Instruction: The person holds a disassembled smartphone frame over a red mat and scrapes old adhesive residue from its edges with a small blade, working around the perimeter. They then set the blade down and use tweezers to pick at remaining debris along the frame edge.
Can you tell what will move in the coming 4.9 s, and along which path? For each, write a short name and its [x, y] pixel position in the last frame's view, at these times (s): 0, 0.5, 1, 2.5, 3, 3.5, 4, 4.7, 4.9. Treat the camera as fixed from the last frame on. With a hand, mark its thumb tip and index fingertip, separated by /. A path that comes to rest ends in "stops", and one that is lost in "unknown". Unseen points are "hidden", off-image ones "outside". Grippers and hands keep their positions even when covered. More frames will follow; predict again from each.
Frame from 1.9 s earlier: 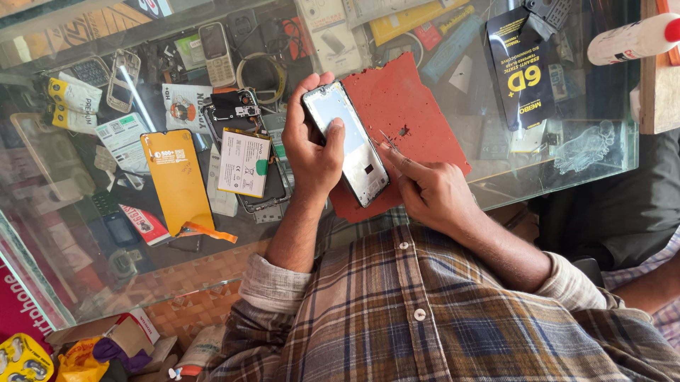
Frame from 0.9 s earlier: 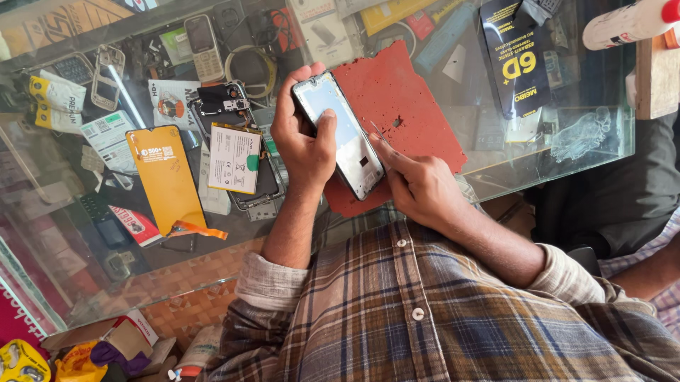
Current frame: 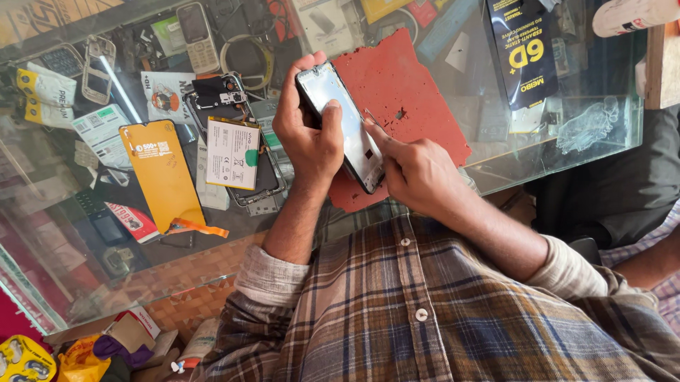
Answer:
right hand: [390, 160]/[368, 122] [396, 167]/[378, 131] [398, 168]/[379, 132] [392, 159]/[371, 120] [393, 158]/[372, 120] [385, 151]/[364, 112] [392, 162]/[371, 121] stops

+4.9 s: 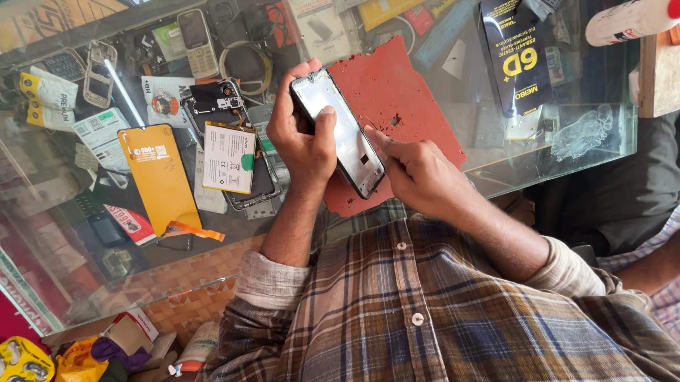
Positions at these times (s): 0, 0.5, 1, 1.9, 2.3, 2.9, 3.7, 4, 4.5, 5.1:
thin metal tweezers: [378, 133] [373, 128] [370, 122] [349, 82] [357, 94] [394, 158] [408, 176] [392, 101] [371, 87] [370, 80]
left hand: [324, 110]/[305, 65] [322, 111]/[303, 67] [321, 111]/[304, 68] [325, 108]/[308, 64] [326, 108]/[309, 62] [324, 109]/[305, 66] [324, 108]/[298, 60] [339, 113]/[320, 63] [339, 113]/[321, 65] [341, 108]/[323, 62]
right hand: [385, 157]/[366, 125] [387, 158]/[364, 119] [383, 155]/[359, 114] [362, 110]/[334, 75] [367, 117]/[344, 85] [411, 183]/[383, 148] [412, 196]/[389, 168] [404, 141]/[380, 102] [374, 116]/[354, 77] [378, 114]/[356, 73]

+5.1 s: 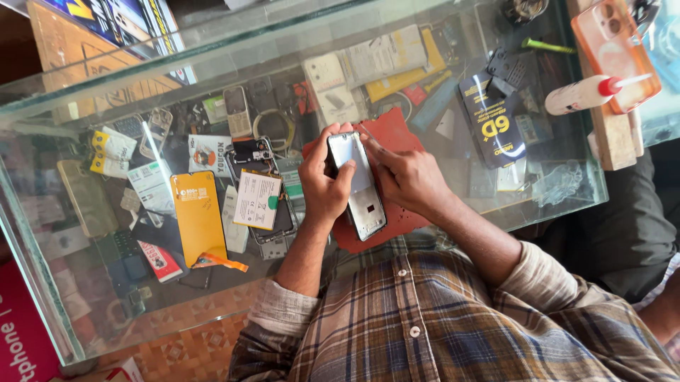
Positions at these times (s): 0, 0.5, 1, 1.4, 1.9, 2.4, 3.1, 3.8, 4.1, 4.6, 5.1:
smartphone frame: [356, 185] [354, 185] [355, 185] [355, 184] [357, 182] [357, 180] [358, 180] [355, 180] [353, 179] [339, 172] [355, 217]
thin metal tweezers: [375, 139] [372, 142] [371, 142] [371, 139] [370, 138] [369, 137] [382, 154] [406, 206] [407, 218] [415, 226] [426, 216]
left hand: [350, 161]/[336, 125] [348, 160]/[336, 125] [348, 159]/[336, 126] [347, 158]/[337, 124] [346, 157]/[333, 125] [348, 156]/[335, 124] [348, 158]/[336, 125] [346, 157]/[332, 124] [344, 158]/[332, 123] [330, 160]/[296, 147] [377, 234]/[322, 202]
right hand: [382, 167]/[363, 134] [374, 162]/[359, 133] [373, 163]/[358, 134] [372, 162]/[358, 133] [376, 164]/[359, 130] [376, 165]/[358, 130] [389, 168]/[368, 146] [416, 223]/[393, 197] [416, 238]/[395, 206] [419, 243]/[395, 217] [424, 238]/[408, 205]

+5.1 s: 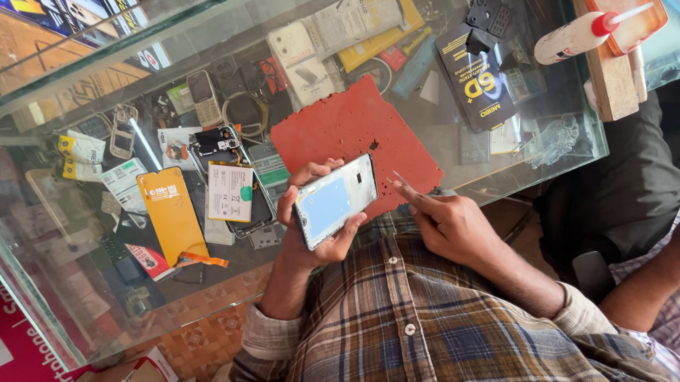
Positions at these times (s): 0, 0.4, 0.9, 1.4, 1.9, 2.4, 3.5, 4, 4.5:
smartphone frame: [335, 201] [328, 199] [329, 199] [326, 198] [322, 196] [323, 195] [327, 195] stops
thin metal tweezers: [414, 190] [403, 189] [397, 185] [388, 178] [390, 181] [385, 179] [383, 178] stops
left hand: [362, 215]/[294, 189] [375, 209]/[288, 190] [374, 215]/[290, 195] [369, 210]/[295, 197] [363, 208]/[289, 186] [365, 202]/[287, 189] [367, 203]/[290, 193] [368, 208]/[296, 195] [372, 207]/[296, 200]
right hand: [415, 213]/[395, 180] [408, 211]/[387, 178] [408, 212]/[382, 178] [401, 206]/[374, 170] [397, 201]/[375, 169] [398, 201]/[374, 169] [401, 206]/[378, 173] [400, 208]/[378, 174] [398, 211]/[378, 174]

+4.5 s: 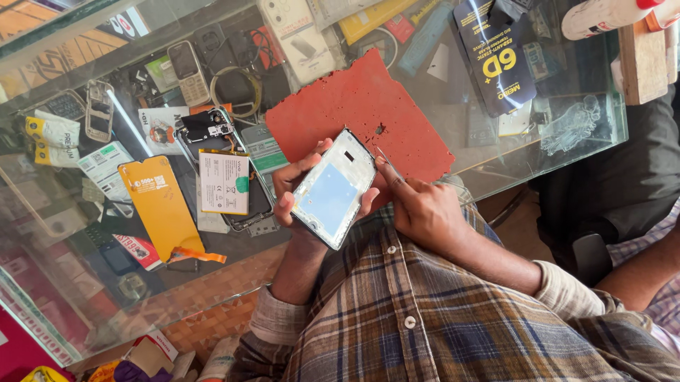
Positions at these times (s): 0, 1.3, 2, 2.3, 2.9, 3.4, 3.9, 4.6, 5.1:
smartphone frame: [334, 189] [317, 174] [326, 175] [325, 174] [323, 175] [319, 172] [320, 173] [318, 174] [326, 183]
thin metal tweezers: [392, 166] [447, 134] [447, 134] [447, 134] [447, 134] [447, 134] [447, 134] [447, 134] [414, 182]
white squeeze bottle with red cap: [602, 15] [607, 6] [422, 148] [417, 148] [438, 186] [432, 181] [462, 141] [598, 15] [598, 15]
left hand: [377, 196]/[298, 193] [363, 187]/[291, 128] [371, 187]/[307, 135] [372, 188]/[315, 136] [371, 187]/[314, 133] [368, 183]/[326, 134] [365, 185]/[293, 131] [369, 180]/[300, 128] [374, 178]/[313, 141]
right hand: [402, 197]/[382, 159] [585, 26]/outside [415, 160]/[417, 122] [412, 161]/[412, 121] [435, 198]/[435, 162] [428, 191]/[429, 155] [459, 149]/[468, 118] [491, 88]/[516, 66] [417, 180]/[396, 154]

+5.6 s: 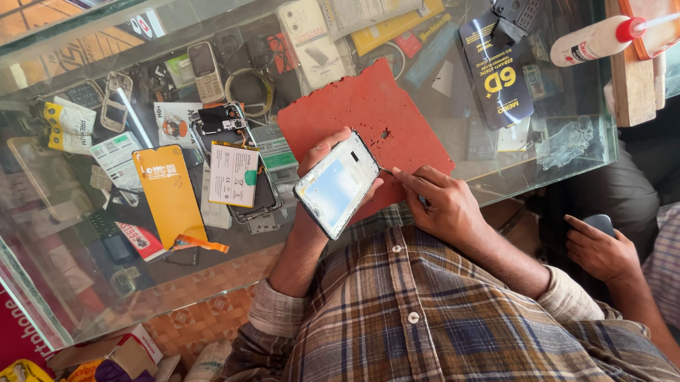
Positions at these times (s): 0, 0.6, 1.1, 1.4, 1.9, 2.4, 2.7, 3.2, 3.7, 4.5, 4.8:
smartphone frame: [337, 185] [340, 187] [338, 187] [336, 185] [329, 179] [314, 142] [319, 141] [322, 123] [324, 134] stops
thin metal tweezers: [410, 187] [406, 183] [402, 183] [401, 181] [399, 182] [407, 138] [398, 152] [392, 143] [398, 155] [398, 160] [397, 162]
left hand: [379, 184]/[332, 138] [382, 184]/[336, 151] [382, 185]/[332, 155] [379, 181]/[330, 153] [376, 178]/[326, 149] [362, 148]/[312, 105] [363, 146]/[312, 109] [362, 144]/[328, 103] [365, 138]/[320, 107] [363, 145]/[317, 105] [362, 147]/[317, 108]
right hand: [409, 189]/[394, 171] [407, 195]/[392, 169] [397, 198]/[387, 165] [395, 198]/[385, 163] [393, 189]/[381, 155] [397, 142]/[390, 121] [393, 134]/[385, 117] [389, 122]/[391, 103] [387, 127]/[389, 122] [390, 137]/[390, 132] [386, 137]/[386, 130]

